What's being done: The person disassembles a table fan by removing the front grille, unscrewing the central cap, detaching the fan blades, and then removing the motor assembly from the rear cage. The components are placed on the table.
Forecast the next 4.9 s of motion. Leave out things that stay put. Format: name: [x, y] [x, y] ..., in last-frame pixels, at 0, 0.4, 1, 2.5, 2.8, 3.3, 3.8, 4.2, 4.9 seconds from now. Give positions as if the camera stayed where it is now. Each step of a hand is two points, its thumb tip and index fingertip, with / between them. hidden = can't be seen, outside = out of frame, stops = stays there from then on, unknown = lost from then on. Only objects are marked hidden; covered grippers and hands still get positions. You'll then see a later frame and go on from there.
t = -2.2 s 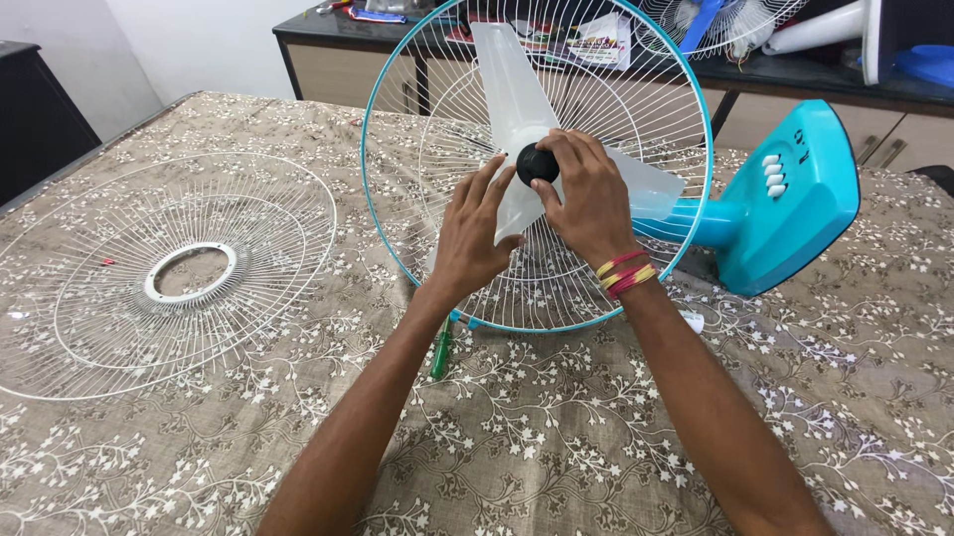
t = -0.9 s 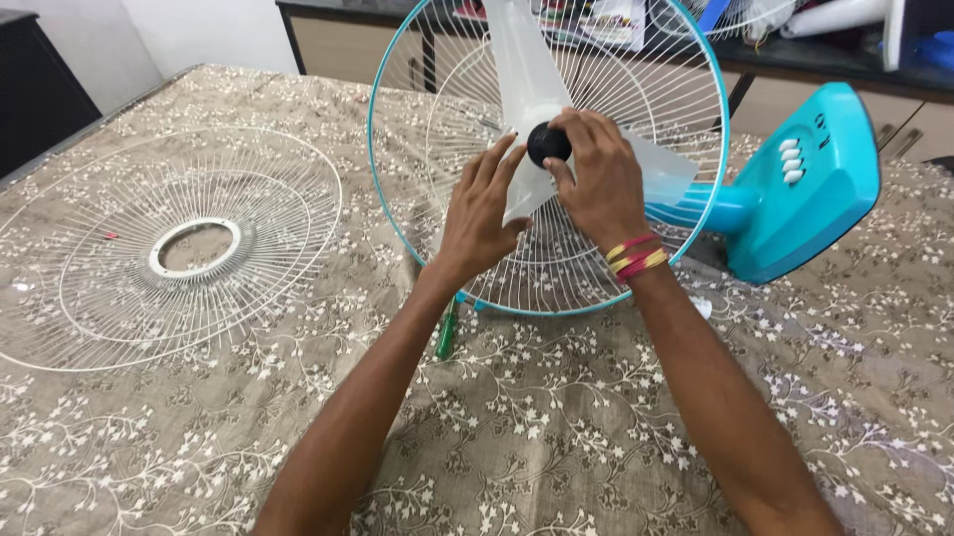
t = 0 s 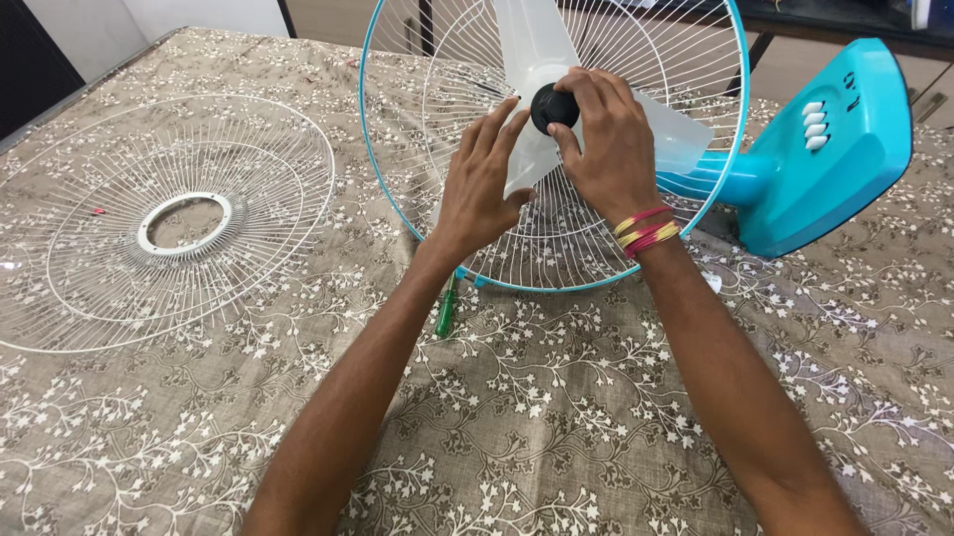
right hand: [551, 132]/[563, 89] [551, 132]/[562, 91] [547, 131]/[568, 77] [551, 130]/[571, 74] [552, 129]/[573, 71] [550, 131]/[572, 77] [554, 124]/[578, 71] [552, 121]/[575, 66] [569, 124]/[567, 81]

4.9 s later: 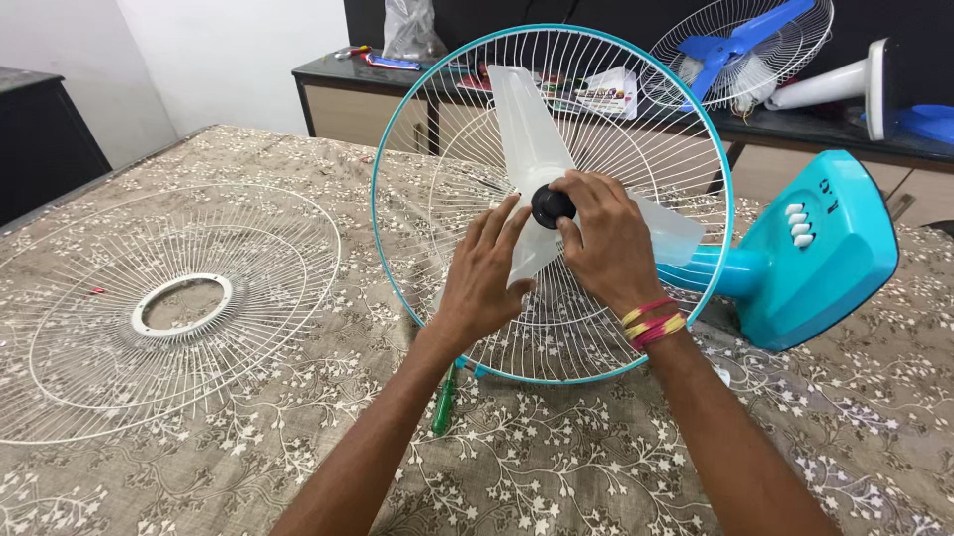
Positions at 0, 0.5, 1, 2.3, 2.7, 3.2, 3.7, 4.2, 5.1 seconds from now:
right hand: [564, 223]/[561, 186] [543, 224]/[565, 167] [571, 209]/[570, 174] [548, 225]/[561, 182] [557, 215]/[572, 172] [562, 223]/[547, 198] [542, 225]/[560, 187] stops

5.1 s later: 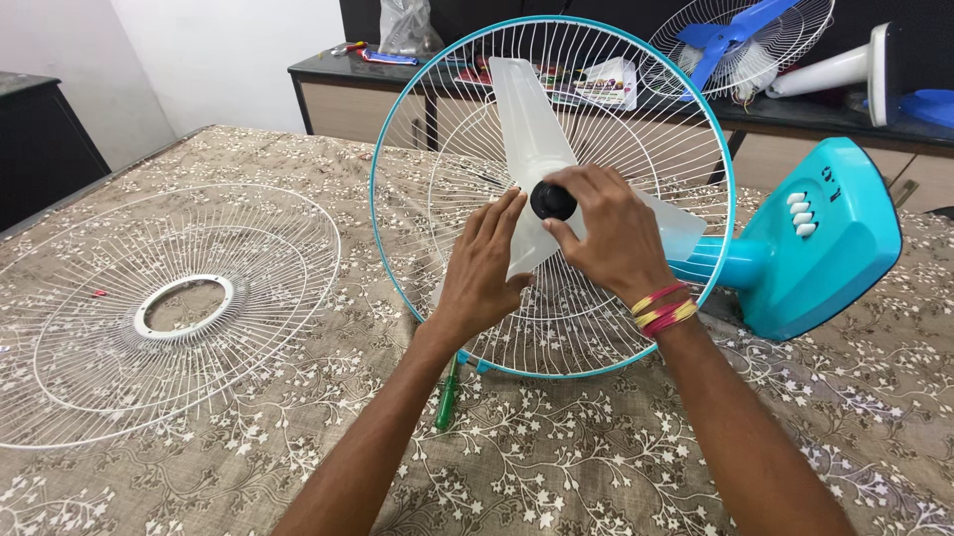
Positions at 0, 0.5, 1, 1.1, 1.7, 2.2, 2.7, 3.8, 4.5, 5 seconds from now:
black blade cap: [552, 199] [552, 199] [552, 198] [554, 198] [553, 199] [551, 203] [552, 197] [554, 173] [486, 196] [258, 267]
left hand: [529, 284]/[517, 194] [528, 284]/[518, 195] [528, 285]/[517, 196] [529, 286]/[518, 196] [528, 287]/[518, 197] [529, 288]/[517, 196] [530, 286]/[518, 196] [575, 243]/[528, 161] [509, 201]/[481, 168] [258, 248]/[238, 249]
right hand: [543, 216]/[561, 175] [550, 209]/[574, 189] [560, 224]/[562, 184] [566, 221]/[575, 191] [570, 226]/[576, 182] [553, 225]/[540, 193] [564, 196]/[578, 185] [556, 197]/[568, 152] [519, 211]/[535, 167] [544, 207]/[552, 185]

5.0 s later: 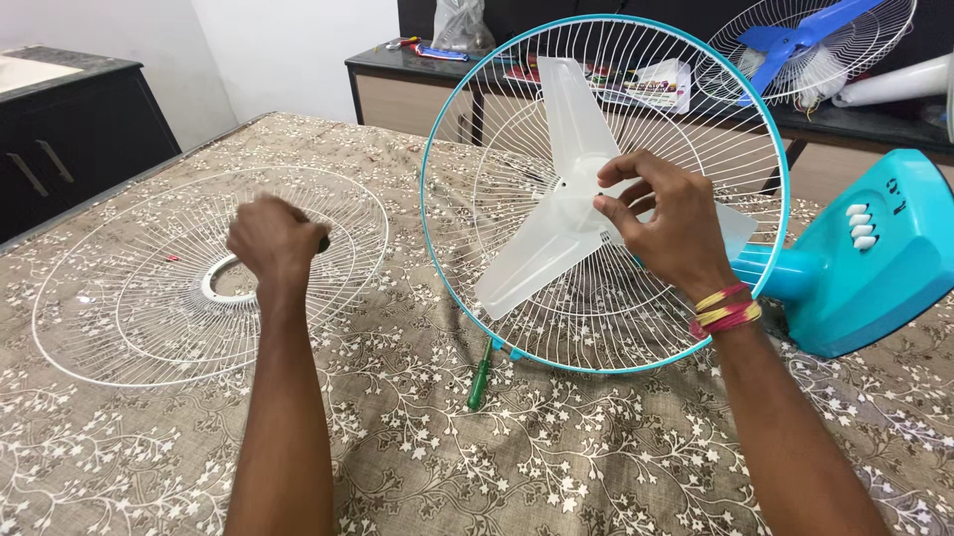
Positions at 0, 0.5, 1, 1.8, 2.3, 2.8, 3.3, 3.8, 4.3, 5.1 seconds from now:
black blade cap: [320, 241] [318, 272] [304, 279] stops
translucent white three-blade propeller: [587, 194] [587, 194] [592, 192] [601, 193] [611, 187] [608, 185] [607, 185] [607, 187] [634, 166] [522, 105]
left hand: [319, 225]/[301, 225] [323, 263]/[307, 260] [519, 193]/[495, 165] [567, 220]/[553, 237] [615, 191]/[598, 199] [612, 189]/[597, 198] [613, 190]/[598, 201] [611, 191]/[598, 200] [630, 178]/[610, 179] [523, 113]/[510, 116]
right hand: [598, 201]/[607, 179] [632, 195]/[637, 181] [613, 194]/[641, 163] [603, 200]/[618, 214] [622, 194]/[597, 201] [618, 195]/[598, 199] [619, 194]/[602, 203] [618, 195]/[599, 205] [689, 167]/[696, 185] [665, 169]/[672, 174]

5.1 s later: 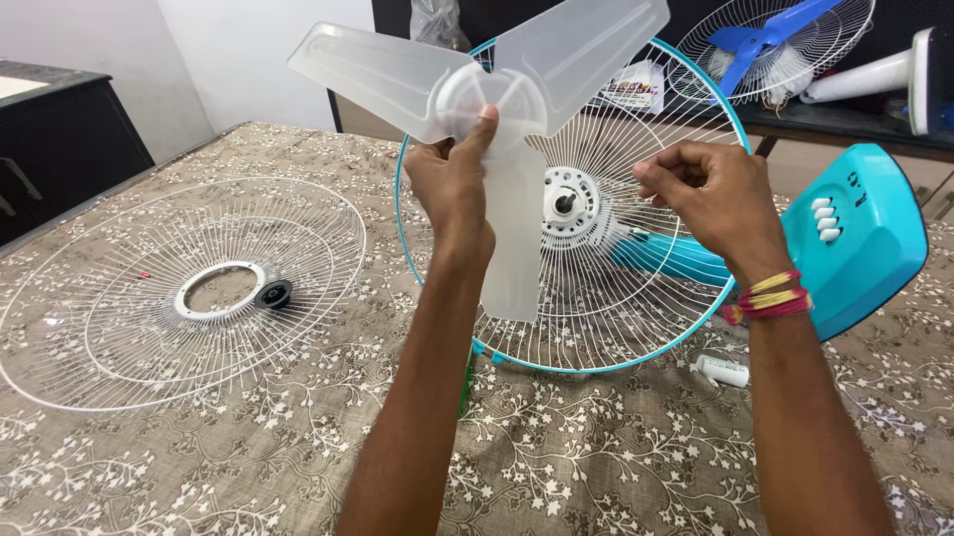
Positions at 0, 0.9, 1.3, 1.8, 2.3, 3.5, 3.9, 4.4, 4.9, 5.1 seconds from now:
translucent white three-blade propeller: [487, 109] [176, 204] [215, 271] [205, 273] [192, 279] [210, 277] stops
green-handled screwdriver: [468, 381] [468, 381] [468, 381] [468, 381] [468, 381] [468, 381] [473, 391] [490, 389] stops
left hand: [495, 117]/[483, 120] [178, 224]/[189, 194] [201, 296]/[221, 269] [252, 276]/[269, 259] [253, 274]/[295, 245] [455, 209]/[460, 210] [500, 202]/[501, 200] [531, 231]/[526, 211] [560, 243]/[549, 222] [571, 244]/[555, 222]
right hand: [637, 169]/[644, 174] [592, 206]/[604, 186] [597, 203]/[606, 186] [598, 206]/[608, 193] [596, 212]/[604, 195] [507, 361]/[478, 348] [488, 409]/[464, 406] [596, 215]/[601, 206] stops

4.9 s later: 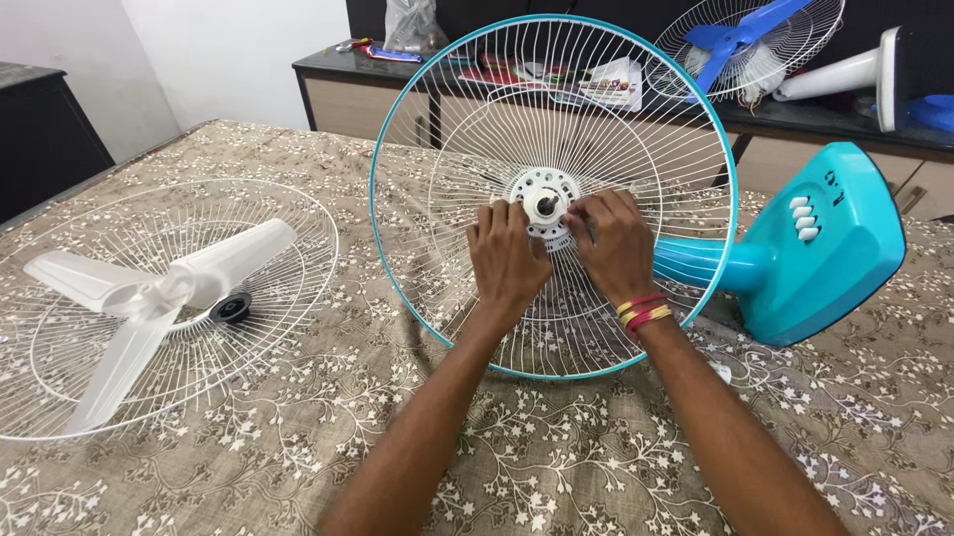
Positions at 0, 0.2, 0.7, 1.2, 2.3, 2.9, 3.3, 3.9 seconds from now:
teal table fan with rear cage: [656, 228] [656, 228] [656, 228] [648, 227] [647, 248] [643, 245] [637, 239] [632, 237]
white plastic lock nut: [544, 205] [548, 206] [545, 205] [545, 202] [544, 238] [533, 236] [528, 234] [521, 232]
left hand: [534, 245]/[523, 223] [545, 246]/[528, 223] [553, 242]/[529, 211] [550, 213]/[547, 196] [521, 260]/[534, 213] [519, 270]/[519, 213] [519, 269]/[512, 215] [558, 238]/[509, 217]
right hand: [563, 217]/[576, 211] [564, 216]/[579, 211] [580, 212]/[581, 202] [615, 205]/[614, 187] [558, 256]/[544, 219] [552, 241]/[549, 217] [553, 236]/[554, 219] [554, 228]/[558, 221]

